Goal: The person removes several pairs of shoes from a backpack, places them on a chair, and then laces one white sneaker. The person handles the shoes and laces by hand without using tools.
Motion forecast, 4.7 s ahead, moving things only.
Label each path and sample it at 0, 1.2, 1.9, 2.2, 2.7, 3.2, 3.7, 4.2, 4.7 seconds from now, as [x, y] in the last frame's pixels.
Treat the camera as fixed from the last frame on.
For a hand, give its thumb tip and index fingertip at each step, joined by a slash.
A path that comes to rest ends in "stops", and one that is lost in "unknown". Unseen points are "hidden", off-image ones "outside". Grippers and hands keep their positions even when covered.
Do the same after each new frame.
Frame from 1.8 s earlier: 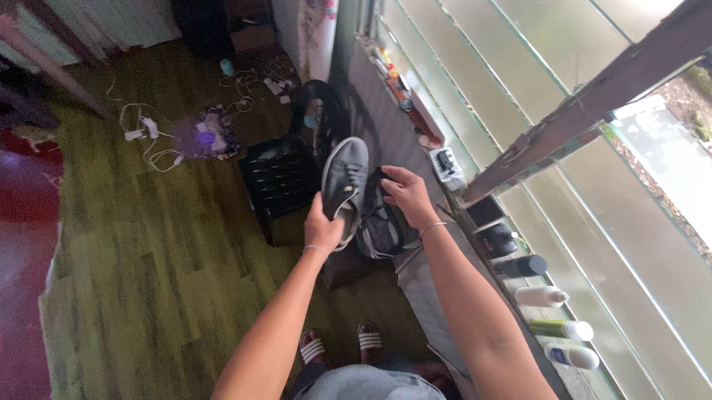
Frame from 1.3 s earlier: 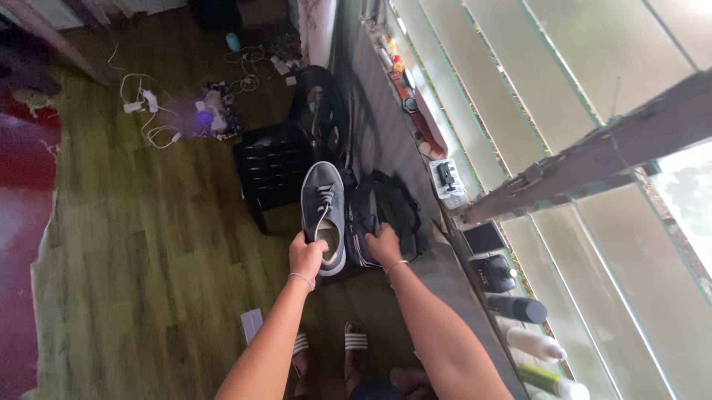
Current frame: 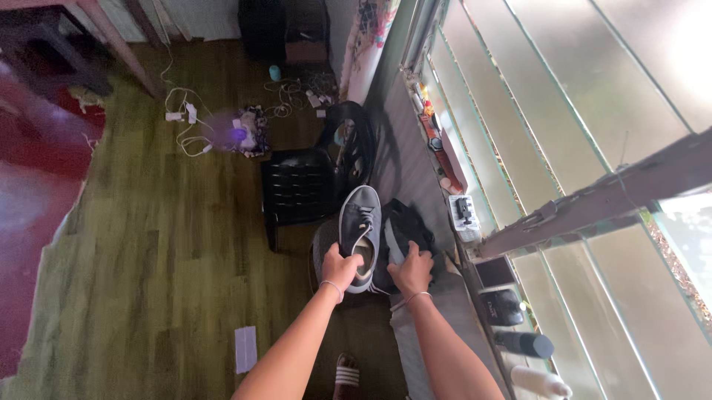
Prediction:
dark gray sneaker: [360, 236] [317, 225] [319, 200] [327, 195] [295, 192] [269, 202] [275, 191] [288, 176] [286, 187]
dark gray sneaker: [395, 247] [374, 238] [353, 217] [350, 217] [320, 206] [301, 193] [299, 177] [312, 173] [311, 179]
left hand: [360, 260]/[354, 250] [312, 263]/[303, 228] [326, 233]/[294, 199] [332, 230]/[310, 195] [307, 248]/[314, 211] [281, 228]/[295, 212] [296, 208]/[296, 199] [300, 187]/[303, 188] [307, 194]/[310, 193]
right hand: [392, 268]/[412, 242] [355, 274]/[382, 242] [332, 270]/[332, 236] [330, 260]/[336, 239] [307, 238]/[309, 223] [281, 220]/[285, 213] [290, 197]/[287, 196] [301, 185]/[300, 179] [310, 188]/[313, 184]

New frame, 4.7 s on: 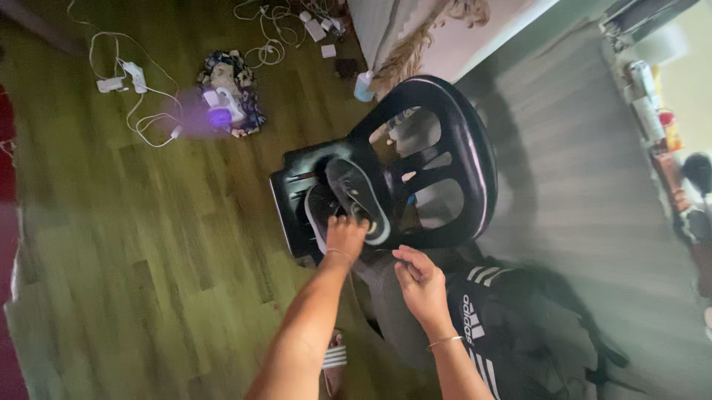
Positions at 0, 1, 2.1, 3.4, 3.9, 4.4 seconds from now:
dark gray sneaker: [323, 217] [323, 222] [335, 239] stops
dark gray sneaker: [357, 198] [356, 218] [376, 236] stops
white sneaker with pink trim: hidden hidden hidden [581, 375] outside outside
black Adidas drawstring backpack: [528, 333] [528, 333] [522, 327] [567, 393] outside outside
left hand: [359, 228]/[362, 225] [351, 265]/[349, 232] outside/[538, 357] [511, 389]/[524, 367] outside outside
right hand: [398, 266]/[397, 254] [393, 272]/[391, 261] [563, 333]/[558, 320] [623, 397]/[582, 379] outside outside

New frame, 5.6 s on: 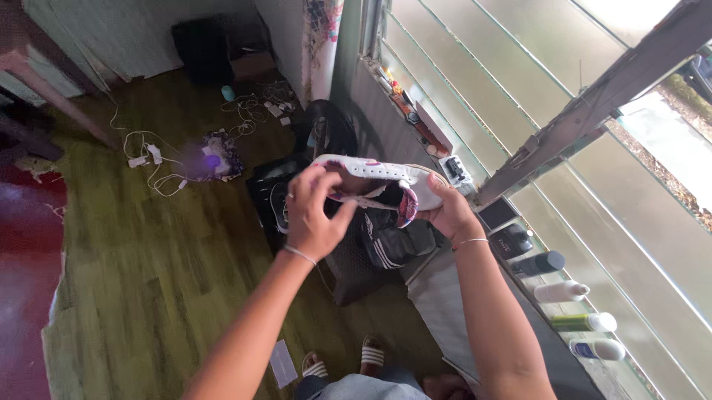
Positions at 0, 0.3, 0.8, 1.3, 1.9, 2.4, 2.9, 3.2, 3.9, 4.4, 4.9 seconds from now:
white sneaker with pink trim: [378, 187] [378, 199] [359, 207] [355, 216] [351, 227] [348, 227] [359, 234] [352, 228] [320, 248] [331, 242] [335, 237]
white sneaker with pink trim: hidden hidden hidden hidden hidden hidden hidden hidden [389, 239] [384, 233] [396, 219]
black Adidas drawstring backpack: [398, 239] [398, 239] [398, 239] [398, 239] [401, 216] [398, 217] [393, 234] stops
left hand: [353, 203]/[339, 177] [344, 204]/[328, 170] [338, 200]/[338, 198] [344, 211]/[340, 216] [328, 224]/[338, 228] [332, 236]/[342, 230] [342, 238]/[353, 235] [338, 223]/[351, 222] [301, 253]/[306, 265] [316, 245]/[316, 254] [323, 239]/[320, 249]
right hand: [432, 174]/[411, 173] [424, 176]/[408, 177] [399, 176]/[404, 167] [360, 214]/[361, 196] [362, 251]/[365, 239] [368, 246]/[369, 244] [375, 258]/[385, 238] [380, 251]/[390, 231] [383, 252]/[402, 252] [381, 251]/[397, 244] [418, 211]/[407, 221]

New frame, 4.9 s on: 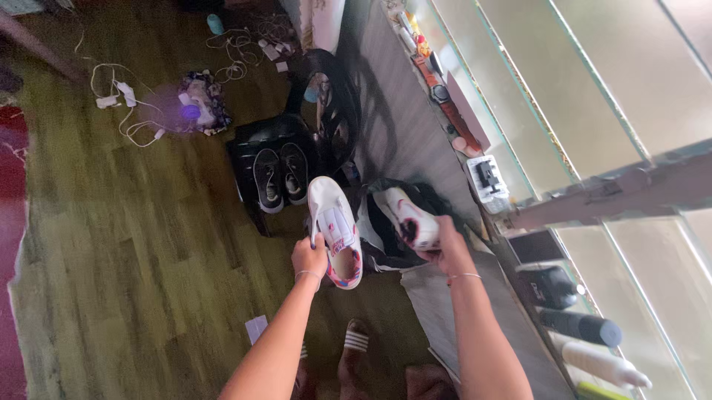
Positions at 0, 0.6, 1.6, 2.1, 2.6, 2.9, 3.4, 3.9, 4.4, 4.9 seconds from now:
white sneaker with pink trim: [335, 231] [330, 229] [246, 232] [238, 197] [237, 181] [250, 174] [276, 171] [261, 157] [270, 163] [270, 163]
white sneaker with pink trim: [408, 219] [432, 199] [318, 194] [306, 167] [307, 159] [314, 164] [300, 156] stops
left hand: [320, 234]/[317, 244] [313, 231]/[311, 241] [228, 235]/[232, 247] [224, 196]/[225, 210] [226, 180]/[226, 189] [239, 172]/[240, 176] [267, 174]/[267, 168] [294, 176]/[278, 156] [373, 212]/[348, 177] [351, 231]/[344, 191]
right hand: [438, 215]/[422, 223] [477, 230]/[443, 229] [344, 208]/[319, 219] [314, 175]/[297, 173] [312, 166]/[297, 164] [324, 178]/[308, 173] [311, 168]/[303, 173] [307, 151]/[305, 149] [401, 194]/[393, 185] [389, 236]/[390, 223]

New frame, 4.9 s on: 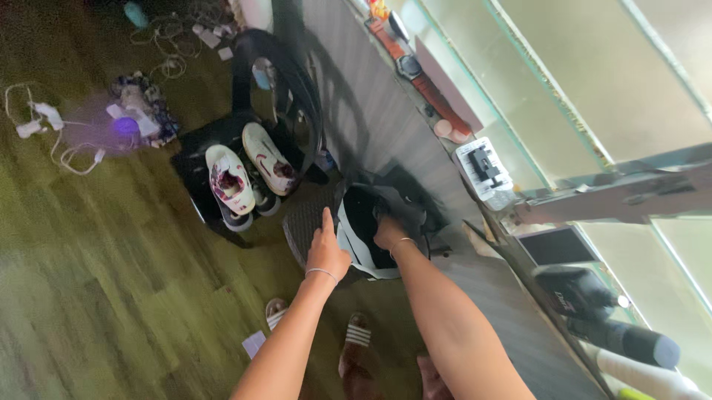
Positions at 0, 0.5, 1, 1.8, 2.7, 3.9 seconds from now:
black Adidas drawstring backpack: [380, 226] [387, 230] [380, 224] [280, 263] [228, 286] [234, 269]
bundle of shoelaces: hidden hidden [376, 233] [371, 230] [279, 246] [247, 241]
left hand: [341, 253]/[323, 206] [349, 251]/[352, 218] [347, 253]/[336, 214] [247, 304]/[213, 264] [175, 342]/[130, 306] [171, 317]/[134, 272]
right hand: [383, 234]/[380, 219] [385, 229]/[385, 222] [381, 238]/[381, 225] [382, 235]/[381, 221] [294, 236]/[290, 228] [251, 236]/[253, 222]

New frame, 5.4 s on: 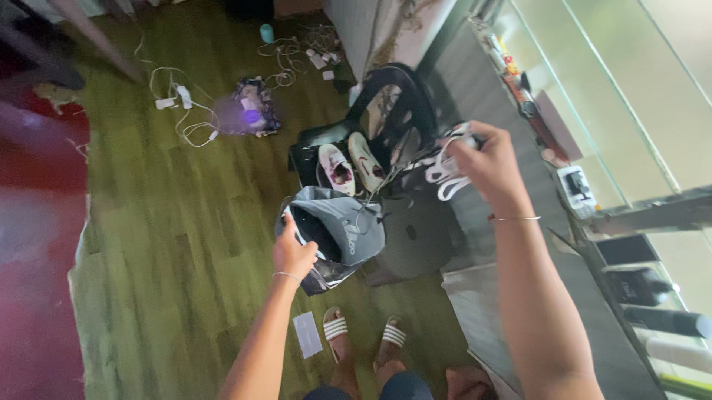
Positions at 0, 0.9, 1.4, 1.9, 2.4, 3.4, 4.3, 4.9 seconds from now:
black Adidas drawstring backpack: [332, 236] [338, 254] [347, 256] [369, 259] [375, 278] [406, 256] [366, 213] [344, 229]
bundle of shoelaces: [451, 163] [437, 231] [409, 242] stops
left hand: [309, 245]/[286, 210] [321, 273]/[286, 248] [331, 281]/[297, 258] [345, 279]/[314, 245] [356, 292]/[329, 249] [314, 180]/[304, 174] [290, 213]/[304, 207] [251, 241]/[281, 217]
right hand: [451, 145]/[446, 143] [436, 218]/[434, 218] [430, 236]/[434, 228] [420, 229]/[434, 202] [360, 250]/[356, 216] [439, 212]/[401, 208] [433, 215]/[445, 194] [390, 226]/[375, 231]

